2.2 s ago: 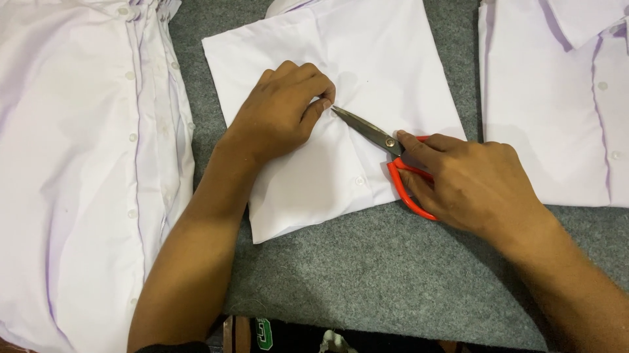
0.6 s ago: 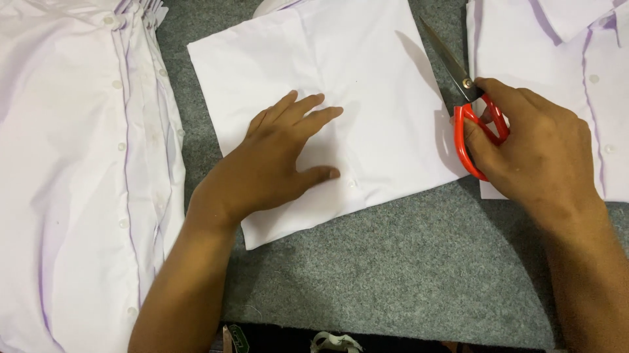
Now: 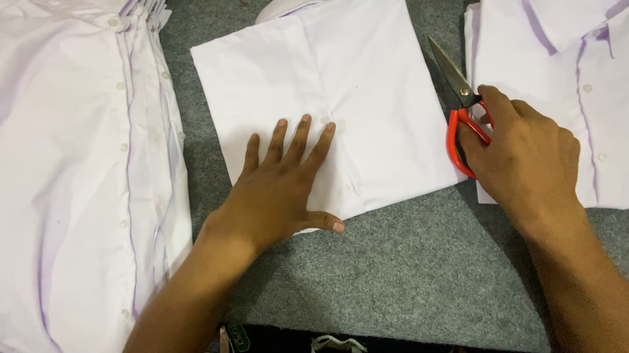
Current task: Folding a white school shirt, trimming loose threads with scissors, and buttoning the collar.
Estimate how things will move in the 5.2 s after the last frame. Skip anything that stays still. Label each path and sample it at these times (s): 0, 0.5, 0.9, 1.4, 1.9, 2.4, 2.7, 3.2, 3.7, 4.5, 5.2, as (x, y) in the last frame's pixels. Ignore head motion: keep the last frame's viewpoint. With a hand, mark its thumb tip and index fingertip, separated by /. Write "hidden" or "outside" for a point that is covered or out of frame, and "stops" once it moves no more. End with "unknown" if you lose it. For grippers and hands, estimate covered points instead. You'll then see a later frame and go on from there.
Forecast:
folded white school shirt: (326, 110) (326, 110) (326, 110) (326, 110) (327, 113) (332, 146) (332, 205) (351, 325) (315, 134) (310, 112) (310, 112)
red-handled scissors: (471, 110) (477, 114) (481, 117) stops
left hand: (342, 231)/(332, 130) (306, 296)/(288, 235) (297, 294)/(280, 239) (288, 267)/(282, 218) (274, 238)/(282, 212) (229, 275)/(261, 259) outside/(236, 345) (52, 315)/(87, 297) (184, 46)/(194, 63) (212, 98)/(177, 69) (238, 230)/(231, 184)
right hand: (467, 126)/(485, 100) (467, 125)/(490, 94) (339, 257)/(326, 195) (349, 240)/(335, 177) (377, 220)/(342, 189) (419, 227)/(405, 219) (472, 290)/(447, 269) (620, 349)/(581, 326) (416, 21)/(420, 15) (394, 118)/(416, 88) (421, 207)/(417, 150)

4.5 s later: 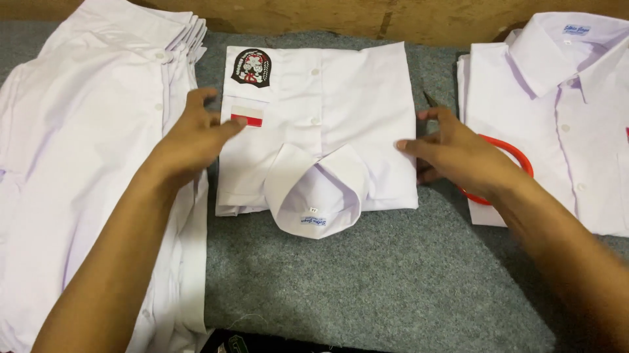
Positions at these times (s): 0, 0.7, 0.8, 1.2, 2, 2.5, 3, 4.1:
folded white school shirt: (317, 132) (317, 132) (329, 138) (330, 136) (326, 143) stops
left hand: (239, 121)/(210, 95) (254, 237)/(251, 195) (255, 234)/(259, 205) (246, 206)/(243, 192) (248, 222)/(223, 192) (254, 228)/(226, 189) (245, 232)/(216, 201) (237, 231)/(216, 207)
right hand: (397, 144)/(416, 121) (420, 224)/(417, 173) (420, 216)/(414, 173) (430, 163)/(410, 150) (418, 179)/(426, 152) (423, 178)/(431, 148) (421, 172)/(433, 151) (427, 173)/(426, 158)

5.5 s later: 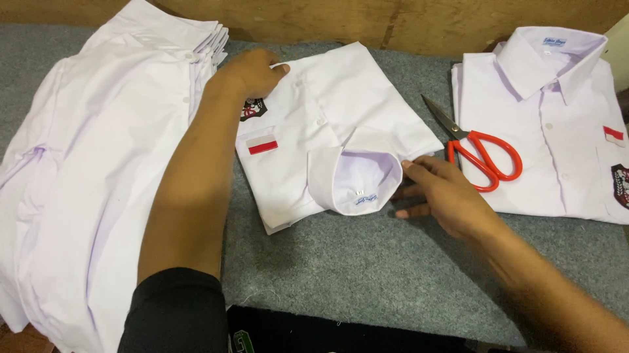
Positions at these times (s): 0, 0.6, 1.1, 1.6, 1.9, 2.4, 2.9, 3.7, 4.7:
folded white school shirt: (329, 135) (330, 150) (342, 220) (344, 224) (342, 223) (337, 214) (342, 212) (344, 155) (343, 153)
left hand: (285, 66)/(276, 68) (249, 104)/(240, 112) unknown
right hand: (402, 163)/(395, 174) (427, 103)/(435, 94) (323, 85)/(319, 78) (442, 135)/(451, 145) (438, 205)/(452, 208) (433, 169)/(433, 164) (432, 169)/(426, 173) (410, 87)/(410, 93) (411, 77)/(419, 69)

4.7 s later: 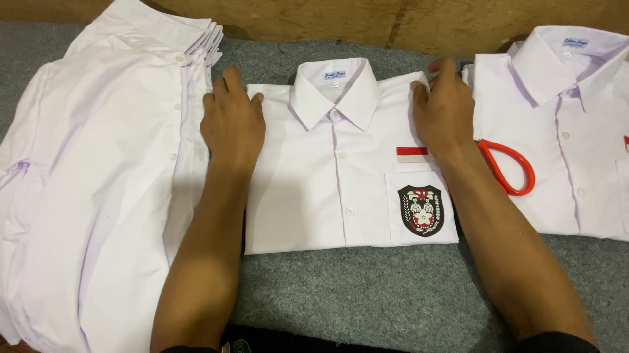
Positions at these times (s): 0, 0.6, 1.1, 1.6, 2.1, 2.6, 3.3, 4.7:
left hand: (260, 98)/(243, 84) (286, 116)/(288, 89) (283, 106)/(262, 76) (288, 107)/(273, 77) (319, 101)/(303, 58) (311, 80)/(301, 54) (303, 56)/(301, 67) (327, 195)/(328, 183)
right hand: (419, 82)/(429, 73) (286, 99)/(315, 99) (302, 108)/(318, 107) (309, 83)/(322, 95) (357, 106)/(368, 63) (360, 88)/(370, 57) (367, 76)/(369, 58) (417, 149)/(421, 132)

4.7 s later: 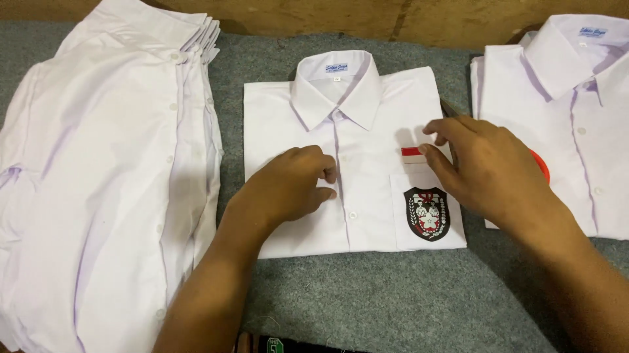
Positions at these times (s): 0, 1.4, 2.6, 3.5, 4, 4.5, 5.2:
red-handled scissors: (486, 149) (486, 149) (487, 143) (503, 144) (442, 183) (428, 187) (425, 186)
left hand: (330, 197)/(330, 184) (329, 193)/(333, 186) (346, 178)/(354, 142) (337, 161)/(339, 162) (332, 159)/(338, 164) (326, 162)/(337, 165) (323, 165)/(337, 166)
right hand: (425, 149)/(428, 130) (472, 140)/(465, 126) (478, 154)/(479, 136) (493, 159)/(511, 137) (445, 202)/(434, 168) (428, 203)/(421, 176) (432, 205)/(417, 172)

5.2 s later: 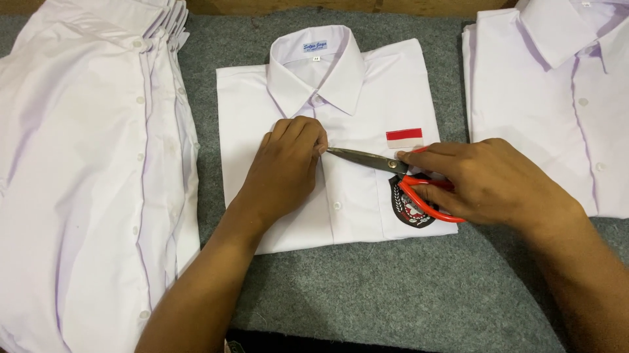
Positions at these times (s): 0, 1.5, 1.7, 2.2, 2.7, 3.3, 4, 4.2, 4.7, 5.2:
red-handled scissors: (410, 172) (411, 171) (410, 171) (411, 172) (408, 171) (407, 172) (418, 169) (471, 109) (464, 102) (475, 104)
left hand: (302, 154)/(317, 154) (319, 147)/(322, 150) (317, 147)/(322, 151) (310, 148)/(319, 153) (310, 147)/(318, 154) (308, 150)/(318, 155) (306, 136)/(311, 143) (296, 126)/(302, 132) (332, 145)/(330, 161) (343, 167)/(341, 180)
right hand: (420, 190)/(404, 156) (423, 188)/(406, 158) (417, 188)/(407, 157) (416, 186)/(407, 158) (412, 186)/(403, 156) (413, 187)/(400, 156) (424, 185)/(412, 153) (467, 135)/(461, 101) (464, 118)/(477, 119) (470, 118)/(489, 108)

